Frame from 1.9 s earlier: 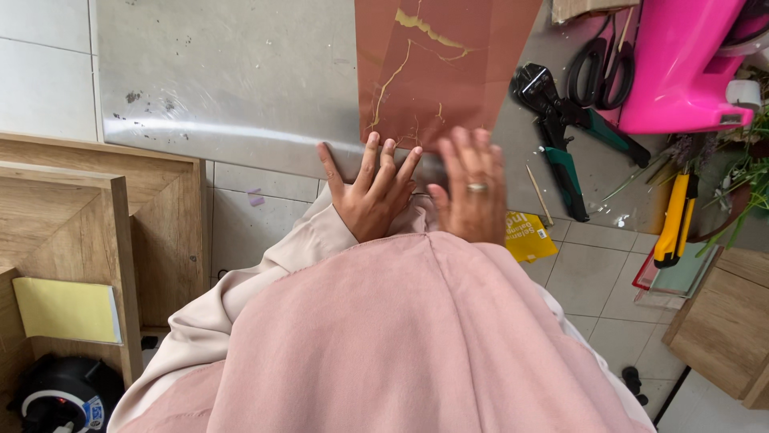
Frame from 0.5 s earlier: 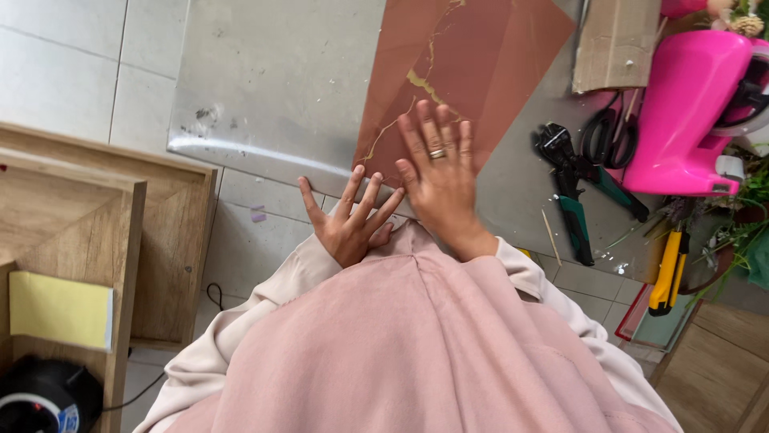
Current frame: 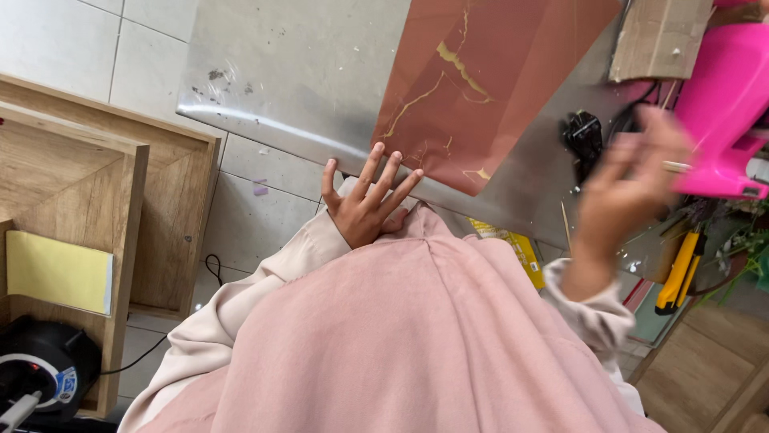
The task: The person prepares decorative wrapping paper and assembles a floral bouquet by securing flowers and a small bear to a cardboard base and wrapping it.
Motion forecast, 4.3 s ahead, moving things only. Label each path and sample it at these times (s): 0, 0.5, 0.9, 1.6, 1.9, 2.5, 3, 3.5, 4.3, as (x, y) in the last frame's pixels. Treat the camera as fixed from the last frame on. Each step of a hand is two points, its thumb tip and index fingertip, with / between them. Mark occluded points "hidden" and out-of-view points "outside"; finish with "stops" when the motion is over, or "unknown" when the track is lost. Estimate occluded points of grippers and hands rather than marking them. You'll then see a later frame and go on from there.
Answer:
left hand: (405, 209)/(421, 173) (410, 211)/(423, 175) (421, 210)/(427, 172) (429, 217)/(431, 166) (437, 223)/(434, 166) (423, 208)/(429, 166) (418, 203)/(425, 167) (426, 212)/(423, 164) (409, 187)/(418, 152)

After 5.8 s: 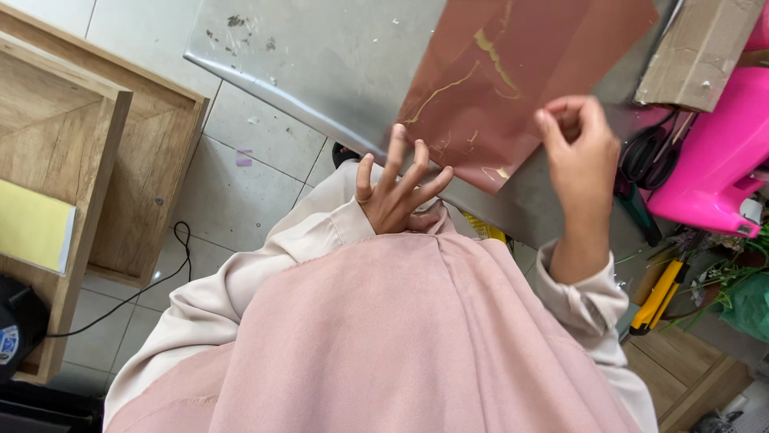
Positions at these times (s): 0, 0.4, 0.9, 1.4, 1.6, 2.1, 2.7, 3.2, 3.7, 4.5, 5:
reddish-brown wrapping paper with gold veins: (511, 75) (519, 66) (589, 52) (495, 108) (483, 123) (500, 115) (524, 111) (533, 93) (533, 93) (530, 97) (505, 114)
teddy bear and flower bouquet on cardboard base: (699, 54) (699, 54) (699, 54) (699, 54) (699, 54) (699, 54) (699, 54) (699, 54) (699, 54) (699, 54) (684, 28)
left hand: (442, 205)/(444, 166) (449, 216)/(463, 174) (483, 151)/(488, 142) (355, 91)/(357, 90) (356, 93)/(334, 70) (414, 134)/(407, 80) (446, 162)/(414, 99) (446, 160)/(440, 105) (444, 157)/(441, 105) (425, 112)/(403, 64) (385, 156)/(363, 149)
right hand: (539, 117)/(550, 113) (473, 192)/(482, 182) (563, 170)/(576, 157) (760, 194)/(750, 201) (747, 199)/(737, 203) (754, 223)/outside (655, 244)/(675, 246) (418, 88)/(429, 76) (421, 74)/(426, 55) (734, 62)/outside outside

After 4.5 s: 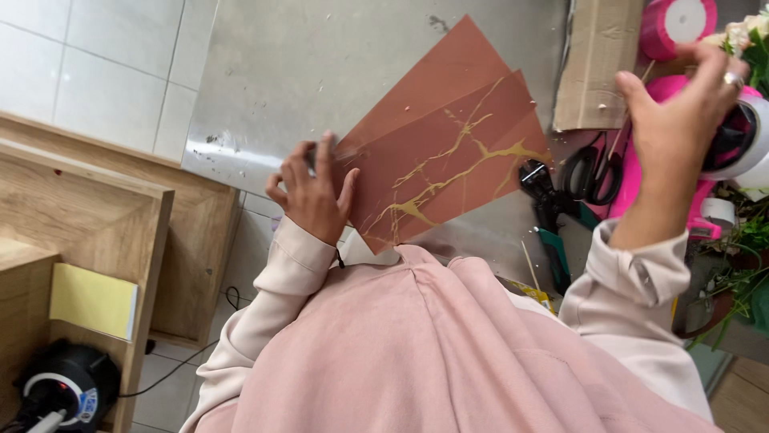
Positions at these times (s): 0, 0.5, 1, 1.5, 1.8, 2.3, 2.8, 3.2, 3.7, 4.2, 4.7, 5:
reddish-brown wrapping paper with gold veins: (439, 142) (439, 155) (417, 159) outside (415, 42) (427, 93) (424, 98) (431, 96) (438, 96) (433, 94) outside outside
teddy bear and flower bouquet on cardboard base: (598, 63) (580, 53) (606, 58) (699, 122) (581, 101) (437, 68) (427, 78) (431, 83) (435, 78) (433, 62) (481, 0) outside
left hand: (358, 169)/(326, 138) (345, 208)/(323, 206) (334, 223)/(334, 218) (377, 73)/(382, 76) (389, 118)/(393, 114) (407, 125)/(409, 136) (416, 141)/(403, 158) (425, 131)/(417, 149) (449, 134)/(416, 148) (440, 150)/(412, 147) (453, 148)/(427, 129) (440, 121)/(425, 135)
right hand: (616, 78)/(674, 52) (549, 35)/outside (599, 31)/outside (707, 112)/(753, 66) (543, 171)/(610, 131) (432, 184)/(479, 125) (422, 175)/(467, 117) (422, 177)/(467, 121) (478, 115)/(500, 120) (469, 131)/(468, 122) (481, 157)/(490, 137) (440, 159)/(493, 112)

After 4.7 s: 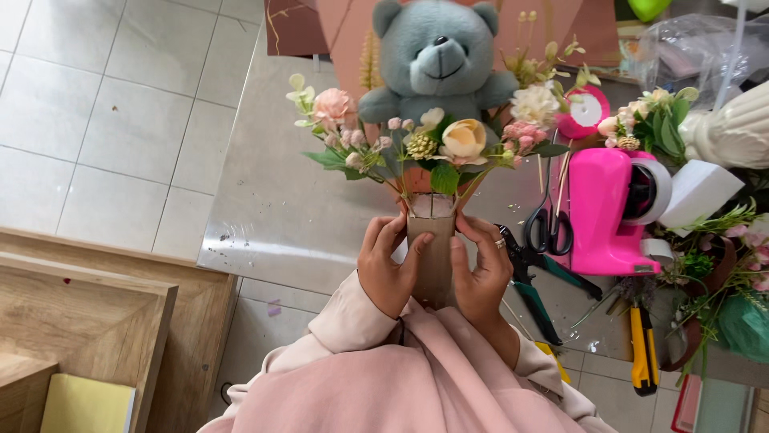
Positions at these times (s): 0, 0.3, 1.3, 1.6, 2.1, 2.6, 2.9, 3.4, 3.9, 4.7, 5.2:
reddish-brown wrapping paper with gold veins: (361, 48) (340, 61) (411, 158) (411, 162) (413, 167) (412, 167) (404, 174) (406, 178) (393, 183) stops
teddy bear and flower bouquet on cardboard base: (433, 138) (416, 133) (519, 139) (522, 174) stops
left hand: (430, 232)/(409, 220) (417, 212)/(408, 221) (389, 227)/(410, 207) (388, 224)/(407, 204) (401, 218)/(398, 215) (399, 206)/(392, 199) (389, 225)/(386, 216) (398, 233)/(384, 217) (382, 235)/(375, 217) (390, 239)/(375, 218) (385, 238)/(368, 217)
right hand: (453, 236)/(457, 221) (422, 240)/(457, 202) (505, 144)/(537, 102) (401, 232)/(405, 217) (413, 221)/(416, 220) (407, 220)/(414, 219) (394, 228)/(405, 226) (411, 258)/(399, 235) (676, 265)/(673, 269) (673, 288)/(675, 296) (480, 253)/(486, 257)

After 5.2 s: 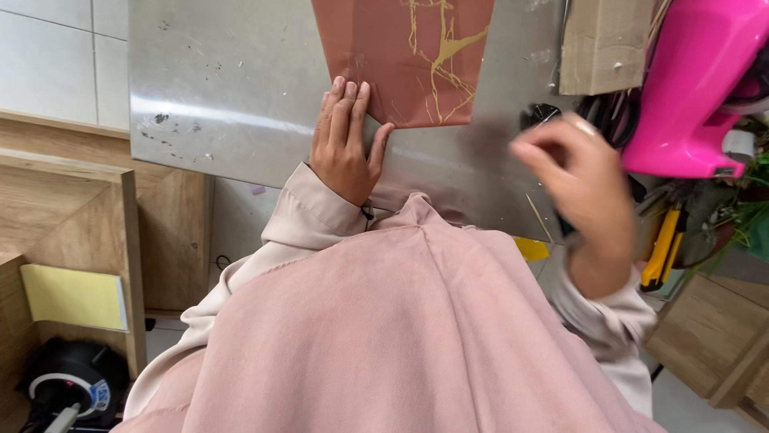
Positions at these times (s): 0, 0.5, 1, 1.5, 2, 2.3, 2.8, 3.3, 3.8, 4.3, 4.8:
reddish-brown wrapping paper with gold veins: (406, 54) (406, 54) (406, 54) (406, 54) (417, 55) (417, 55) (410, 48) (407, 51) (409, 21) (416, 28) (416, 21)
left hand: (391, 120)/(368, 88) (387, 120)/(360, 86) (388, 117)/(357, 86) (376, 119)/(351, 88) (362, 121)/(346, 86) (352, 122)/(361, 89) (399, 161)/(405, 136) (400, 162)/(409, 137) (396, 169)/(404, 141) (379, 182)/(389, 157) (384, 183)/(393, 154)
right hand: (523, 147)/(528, 152) (377, 97)/(383, 88) (377, 86)/(389, 81) (437, 137)/(443, 98) (418, 144)/(418, 140) (418, 133)/(423, 128) (407, 114)/(421, 109) (544, 138)/(542, 116) (729, 157)/(733, 159) (746, 180)/(745, 184) (712, 196)/(707, 199)

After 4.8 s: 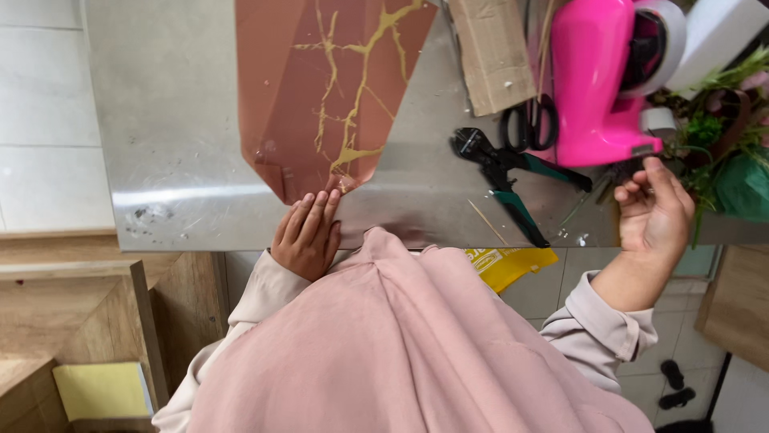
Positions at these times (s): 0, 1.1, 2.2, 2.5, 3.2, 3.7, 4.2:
reddish-brown wrapping paper with gold veins: (324, 87) (311, 95) (335, 96) (341, 94) (351, 101) stops
left hand: (336, 225)/(336, 198) (331, 215)/(337, 193) (349, 200)/(361, 188) (359, 193)/(375, 182) (376, 192)/(378, 153) stops
right hand: (648, 166)/(646, 170) (333, 184)/(336, 172) (652, 134)/(647, 136) (663, 140)/(667, 144) (572, 185)/(571, 186) (369, 178)/(366, 171) (379, 177)/(406, 156)

